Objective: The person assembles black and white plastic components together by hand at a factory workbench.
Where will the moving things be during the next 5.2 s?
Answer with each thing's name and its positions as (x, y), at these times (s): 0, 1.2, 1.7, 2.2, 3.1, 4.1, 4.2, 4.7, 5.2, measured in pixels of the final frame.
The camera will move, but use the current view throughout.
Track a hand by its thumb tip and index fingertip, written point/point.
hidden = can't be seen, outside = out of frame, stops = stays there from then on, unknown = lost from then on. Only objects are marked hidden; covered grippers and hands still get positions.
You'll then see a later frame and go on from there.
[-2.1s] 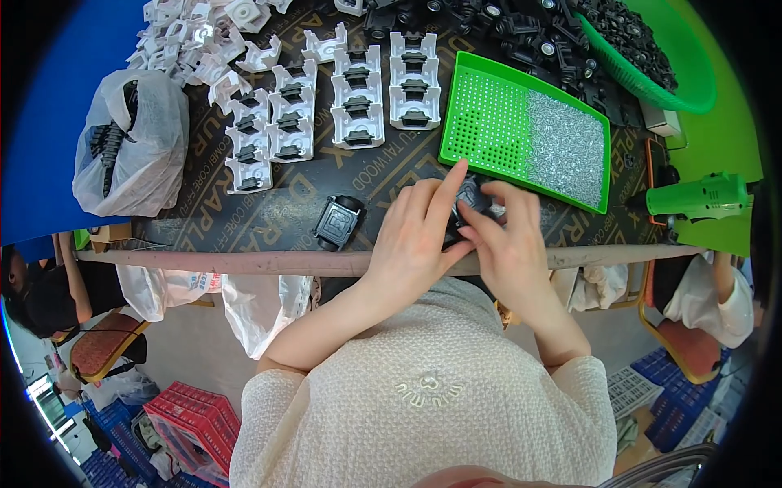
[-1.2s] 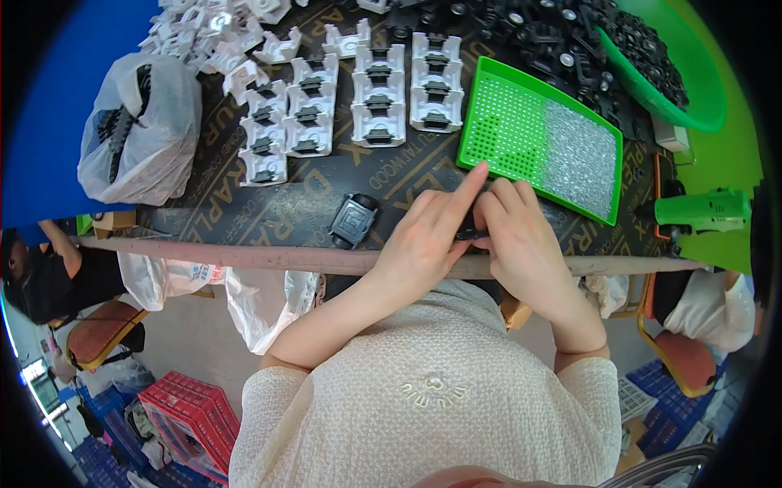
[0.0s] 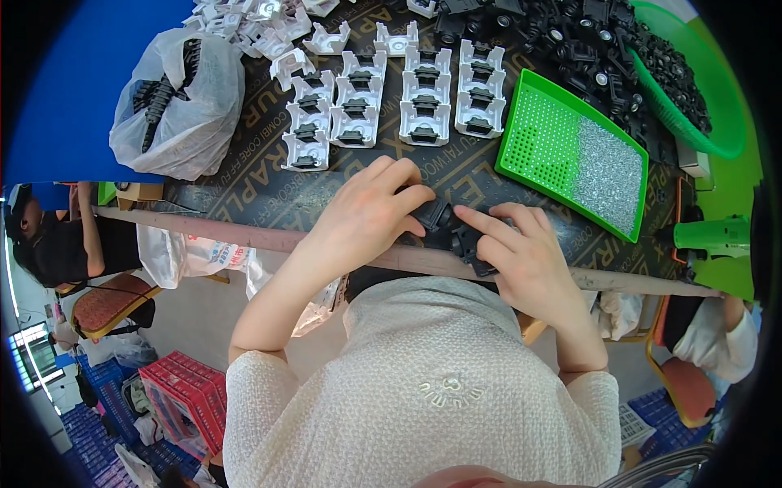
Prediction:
black toy car chassis: (429, 217) (415, 180) (424, 119) (431, 123) (427, 126) (436, 131) (436, 134) (427, 121) (427, 121)
black toy car chassis: (478, 245) (521, 140) (482, 109) (479, 111) (477, 114) (472, 118) (472, 120) (480, 117) (480, 117)
black toy car chassis: hidden hidden hidden hidden hidden hidden hidden (504, 3) (508, 224)
white toy car body: (481, 57) (481, 57) (481, 57) (481, 57) (494, 63) (501, 63) (500, 63) (504, 58) (504, 58)
left hand: (418, 230)/(427, 196) (406, 197)/(399, 180) (426, 134)/(420, 118) (427, 141)/(422, 126) (416, 146)/(410, 133) (413, 155)/(438, 123) (411, 155)/(437, 124) (438, 53)/(447, 21) (462, 25)/outside
right hand: (494, 260)/(487, 250) (518, 176)/(534, 166) (482, 121)/(493, 111) (481, 126)/(491, 115) (476, 129)/(485, 116) (474, 155)/(482, 116) (478, 146)/(486, 109) (505, 20)/outside (514, 247)/(522, 204)

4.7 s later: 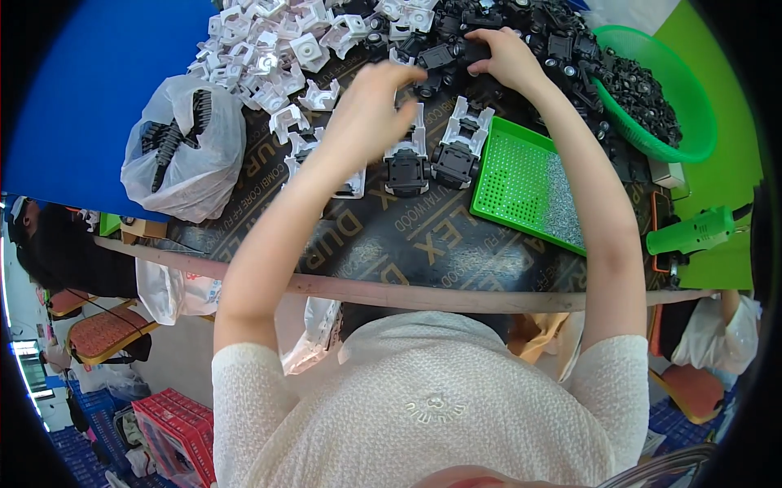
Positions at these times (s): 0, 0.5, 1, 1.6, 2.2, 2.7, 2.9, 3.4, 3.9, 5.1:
black toy car chassis: hidden (431, 56) (416, 255) (412, 256) (415, 265) (419, 267) (416, 255) (404, 133) (405, 141) (393, 140)
black toy car chassis: (474, 51) (483, 260) (476, 258) (478, 263) (476, 257) (457, 278) (462, 260) (466, 126) (462, 133) (451, 134)
white toy car body: (472, 115) (472, 115) (472, 115) (472, 115) (472, 115) (472, 115) (472, 115) (472, 115) (472, 115) (440, 109)
left hand: (414, 109)/(421, 78) (436, 78)/(428, 42) (397, 275)/(418, 262) (403, 273)/(403, 243) (401, 274)/(407, 245) (404, 273)/(411, 252) (404, 272)/(401, 251) (400, 147)/(395, 120) (402, 153)/(396, 126) (391, 153)/(385, 126)
right hand: (475, 67)/(469, 32) (490, 279)/(493, 241) (484, 280)/(486, 249) (491, 280)/(489, 247) (490, 273)/(488, 248) (477, 292)/(469, 283) (478, 280)/(487, 263) (464, 138)/(474, 127) (460, 145)/(470, 133) (451, 144)/(457, 132)

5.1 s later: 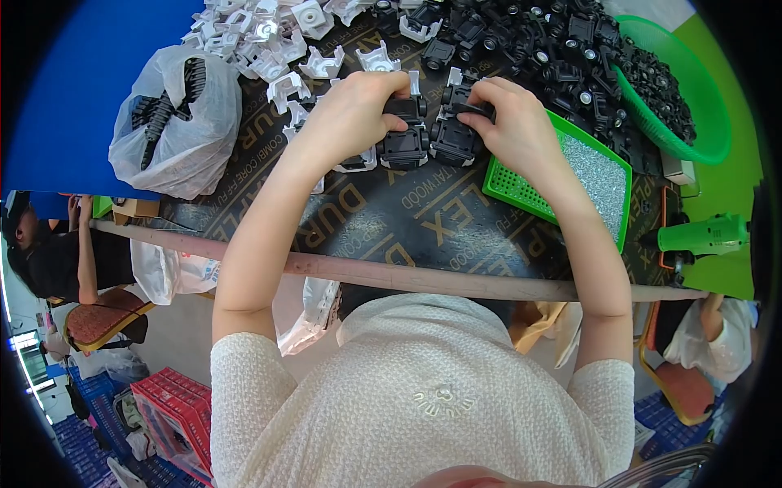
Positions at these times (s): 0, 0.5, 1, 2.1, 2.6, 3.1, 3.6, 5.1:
black toy car chassis: (403, 148) (403, 148) (423, 153) (415, 168) stops
black toy car chassis: (404, 110) (403, 111) (422, 122) (413, 131) stops
black toy car chassis: hidden hidden hidden (414, 53) (405, 242) (402, 240) (404, 244) (417, 86)
black toy car chassis: hidden hidden hidden (503, 255) (468, 239) (468, 238) (465, 244) (471, 85)
left hand: (400, 124)/(395, 94) (401, 125)/(398, 95) (427, 171)/(420, 124) (422, 79)/(413, 50) (419, 267)/(406, 215) (389, 252)/(390, 229) (395, 260)/(389, 231) (422, 99)/(412, 77)
right hand: (466, 118)/(473, 105) (464, 121)/(471, 108) (467, 158)/(477, 128) (507, 239)/(477, 227) (474, 257)/(480, 221) (476, 255)/(477, 227) (480, 252)/(474, 224) (473, 96)/(475, 83)

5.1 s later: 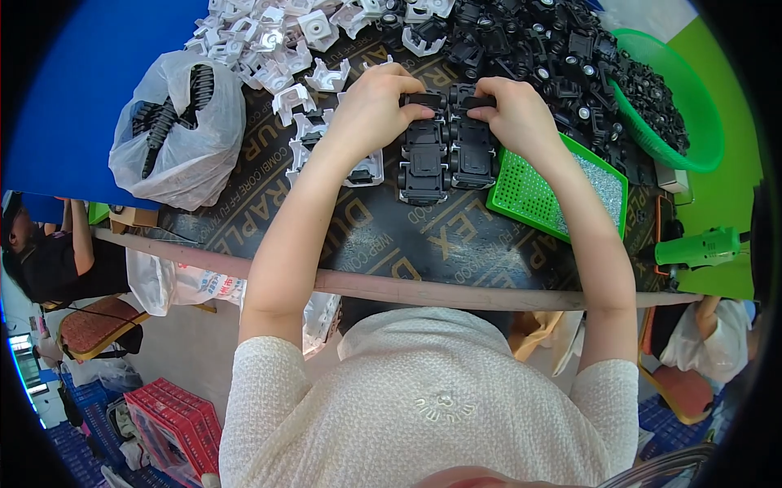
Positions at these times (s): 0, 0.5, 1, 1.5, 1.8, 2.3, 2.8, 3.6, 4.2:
black toy car chassis: (422, 101) (421, 103) (421, 105) (422, 108) (417, 115) (409, 116) (415, 116) (423, 124) (425, 121)
left hand: (427, 114)/(417, 92) (424, 114)/(415, 92) (423, 113)/(411, 98) (415, 122)/(419, 107) (411, 132)/(409, 114) (401, 133)/(394, 115) (402, 134)/(399, 115) (422, 144)/(419, 130) (416, 181)/(429, 122)
right hand: (476, 112)/(478, 99) (477, 119)/(478, 112) (455, 119)/(454, 89) (444, 104)/(432, 80) (451, 183)/(459, 135) (428, 208)/(449, 171) (427, 208)/(449, 163) (434, 219)/(427, 205) (490, 146)/(494, 110)

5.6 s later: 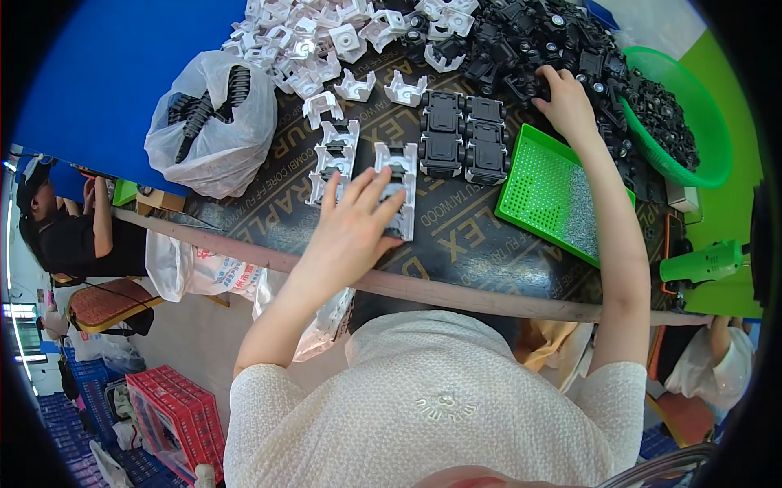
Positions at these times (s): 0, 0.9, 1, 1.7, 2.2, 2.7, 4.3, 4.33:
black toy car chassis: hidden hidden hidden hidden (485, 266) (485, 270) (494, 279) (495, 279)
black toy car chassis: (541, 88) (535, 239) (525, 260) (518, 266) (529, 272) (524, 273) stops
left hand: (394, 240)/(401, 192) (520, 128)/(503, 97) (530, 119)/(508, 96) (511, 108)/(489, 99) (461, 262)/(463, 252) (477, 291)/(482, 261) (471, 282)/(488, 268) (473, 284)/(489, 270)
right hand: (539, 99)/(535, 72) (521, 218)/(531, 213) (504, 247)/(521, 240) (524, 270)/(533, 275) (531, 290)/(542, 260) (528, 298)/(539, 266) stops

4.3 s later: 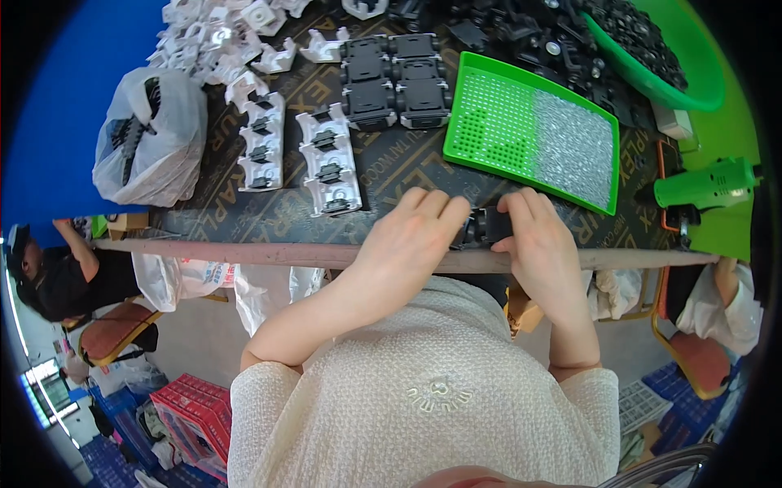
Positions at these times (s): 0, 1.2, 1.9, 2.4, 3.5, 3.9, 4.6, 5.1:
black toy car chassis: (459, 232) (336, 191) (342, 194) (340, 195) (346, 197) (338, 184) (338, 198) (338, 198)
black toy car chassis: (491, 227) (494, 219) (308, 155) (297, 161) (303, 161) (299, 161) (323, 160) (323, 160)
black toy car chassis: hidden hidden hidden hidden hidden hidden (482, 13) (502, 209)
left hand: (437, 240)/(449, 223) (330, 218)/(329, 191) (338, 221)/(343, 205) (342, 222)/(346, 202) (345, 222)/(351, 203) (362, 240)/(353, 210) (433, 21)/(415, 9) (432, 241)/(440, 209)
right hand: (506, 242)/(508, 214) (508, 242)/(521, 215) (363, 171)/(367, 154) (345, 167)/(350, 152) (359, 175)/(354, 160) (357, 203)/(337, 161) (474, 37)/(488, 6) (486, 225)/(511, 185)

